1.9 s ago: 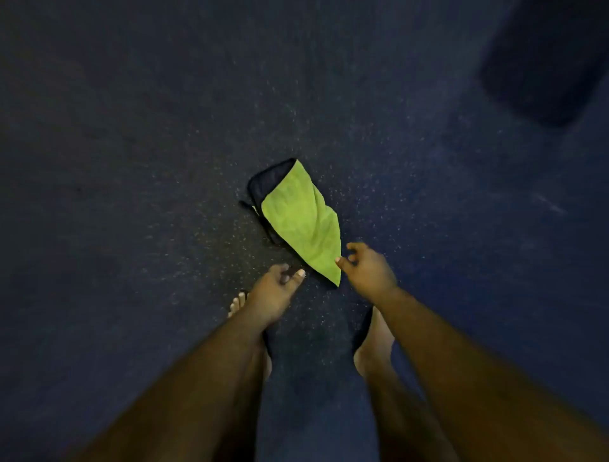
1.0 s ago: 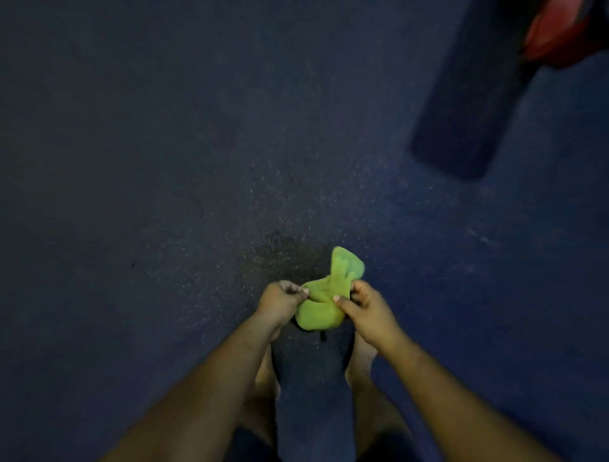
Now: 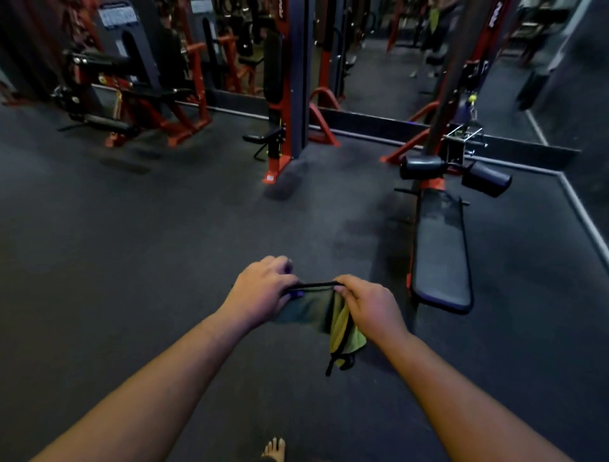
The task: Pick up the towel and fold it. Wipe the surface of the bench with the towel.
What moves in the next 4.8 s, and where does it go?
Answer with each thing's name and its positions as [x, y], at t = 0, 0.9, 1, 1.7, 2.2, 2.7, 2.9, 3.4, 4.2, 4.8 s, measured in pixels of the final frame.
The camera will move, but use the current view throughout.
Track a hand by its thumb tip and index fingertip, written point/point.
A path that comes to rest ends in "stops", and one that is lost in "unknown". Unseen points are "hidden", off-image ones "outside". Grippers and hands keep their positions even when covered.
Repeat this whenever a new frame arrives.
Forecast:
green and dark gray towel: [328, 314] [360, 210] [363, 195] [371, 159] [403, 158] [435, 179] [438, 189] [480, 218] [449, 283] [458, 278]
left hand: [299, 291]/[299, 285] [337, 171]/[329, 184] [351, 171]/[350, 184] [377, 126]/[387, 123] [404, 148]/[408, 151] [431, 173]/[425, 162] [426, 180]/[435, 177] [464, 210]/[473, 215] [442, 262]/[449, 259] [439, 265]/[451, 259]
right hand: [339, 287]/[334, 281] [391, 176]/[399, 193] [378, 171]/[386, 185] [390, 143]/[388, 148] [426, 138]/[428, 148] [447, 182]/[459, 179] [453, 201]/[454, 195] [489, 234]/[493, 231] [431, 269]/[450, 277] [439, 268]/[457, 269]

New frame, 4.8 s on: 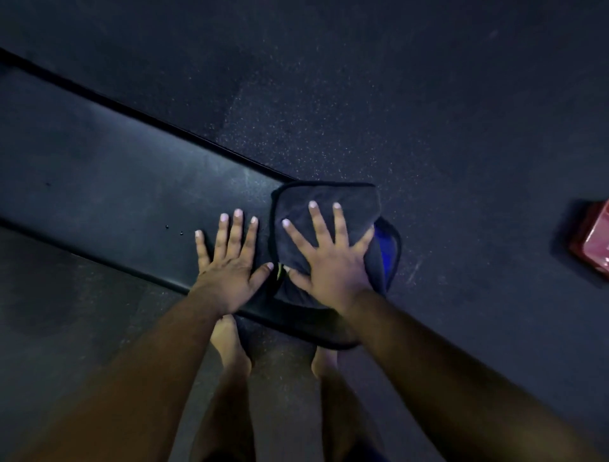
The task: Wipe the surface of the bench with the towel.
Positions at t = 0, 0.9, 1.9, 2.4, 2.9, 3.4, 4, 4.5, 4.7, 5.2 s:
green and dark gray towel: [326, 240] [344, 232] [300, 196] [271, 204] [278, 223] [327, 252] [350, 268] [351, 260] [332, 242] [294, 264]
left hand: [273, 262]/[253, 218] [273, 263]/[252, 217] [254, 265]/[239, 215] [226, 271]/[199, 228] [219, 273]/[199, 225] [239, 277]/[202, 226] [241, 278]/[201, 226] [239, 276]/[198, 226] [235, 275]/[196, 225] [181, 278]/[135, 243]
right hand: [288, 271]/[291, 220] [304, 262]/[303, 212] [265, 214]/[263, 170] [236, 227]/[227, 183] [241, 245]/[236, 197] [279, 272]/[300, 224] [314, 291]/[330, 244] [323, 284]/[334, 237] [305, 256]/[308, 210] [273, 292]/[261, 243]

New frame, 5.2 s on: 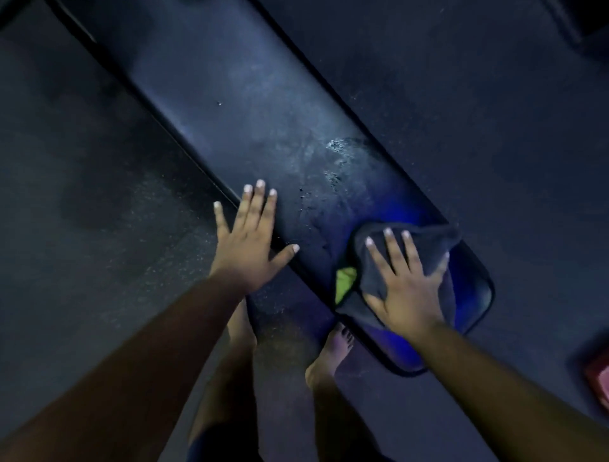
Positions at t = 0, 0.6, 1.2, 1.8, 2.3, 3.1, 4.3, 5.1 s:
green and dark gray towel: [400, 276] [287, 190] [223, 74] outside outside [146, 19] outside [196, 97]
left hand: [295, 242]/[269, 191] [225, 200]/[205, 154] [177, 127]/[156, 87] [167, 68]/[134, 29] [148, 61]/[89, 13] [161, 110]/[57, 50] [157, 93]/[105, 71] [187, 138]/[152, 148]
right hand: [365, 293]/[373, 243] [250, 216]/[243, 163] [188, 102]/[179, 47] [177, 12]/outside outside [134, 66]/[94, 9] [86, 46]/[57, 12] [190, 148]/[159, 104]

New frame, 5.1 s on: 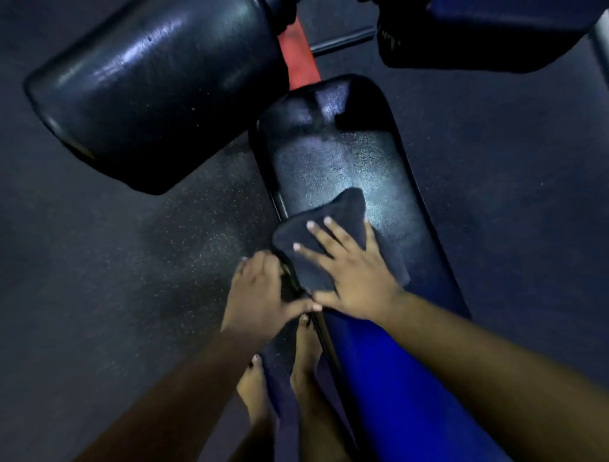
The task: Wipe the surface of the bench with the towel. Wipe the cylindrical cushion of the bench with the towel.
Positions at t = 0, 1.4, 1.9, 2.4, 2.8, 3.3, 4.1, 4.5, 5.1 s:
green and dark gray towel: [335, 250] [468, 396] [426, 451] outside outside outside outside [164, 23] [121, 70]
left hand: [320, 294]/[276, 271] [377, 401]/[356, 324] [386, 455]/[353, 370] outside/[405, 451] outside outside unknown
right hand: [312, 292]/[300, 242] [438, 398]/[471, 358] outside/[404, 413] outside outside outside [41, 414]/[179, 377] outside [43, 47]/[99, 10]

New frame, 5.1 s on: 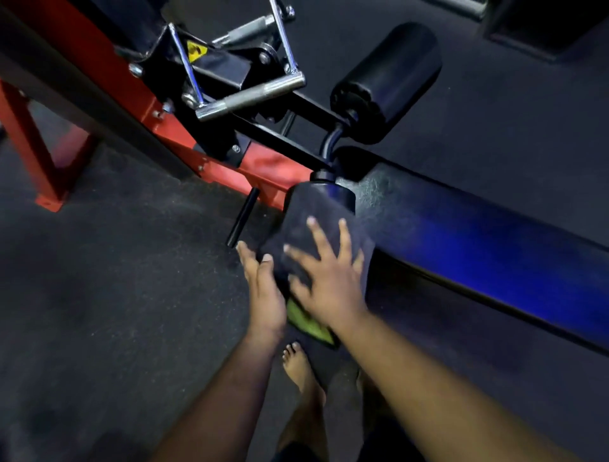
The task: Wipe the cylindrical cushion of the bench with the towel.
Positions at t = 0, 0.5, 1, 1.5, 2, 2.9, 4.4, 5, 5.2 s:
green and dark gray towel: [322, 259] [322, 274] [319, 269] [329, 297] [408, 93] [413, 66] [391, 80] [389, 100] [404, 104]
left hand: [272, 256]/[245, 241] [291, 252]/[267, 229] [275, 253]/[258, 231] [308, 245]/[283, 220] [374, 146]/[342, 106] [356, 135]/[330, 72] [351, 134]/[332, 88] [350, 140]/[331, 74] [372, 139]/[335, 77]
right hand: [291, 279]/[288, 247] [290, 303]/[289, 262] [286, 302]/[281, 262] [329, 282]/[342, 251] [401, 105]/[412, 73] [379, 40]/[389, 28] [355, 67]/[359, 63] [388, 93]/[401, 76] [404, 91]/[409, 80]

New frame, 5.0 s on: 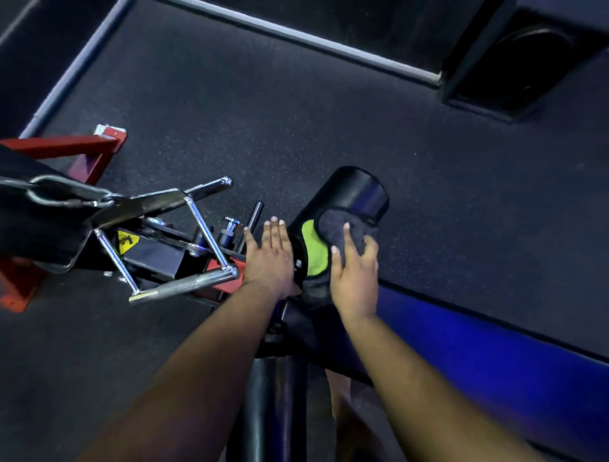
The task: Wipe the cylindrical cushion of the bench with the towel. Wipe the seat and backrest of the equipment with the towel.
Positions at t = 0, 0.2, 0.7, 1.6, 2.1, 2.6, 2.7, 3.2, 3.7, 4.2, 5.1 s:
green and dark gray towel: [335, 252] [346, 274] [328, 461] hidden hidden hidden hidden hidden hidden hidden outside
left hand: [302, 285]/[277, 222] [318, 304]/[278, 237] outside/[321, 446] unknown
right hand: [333, 247]/[345, 225] [343, 266]/[350, 245] [367, 460]/[357, 360] unknown

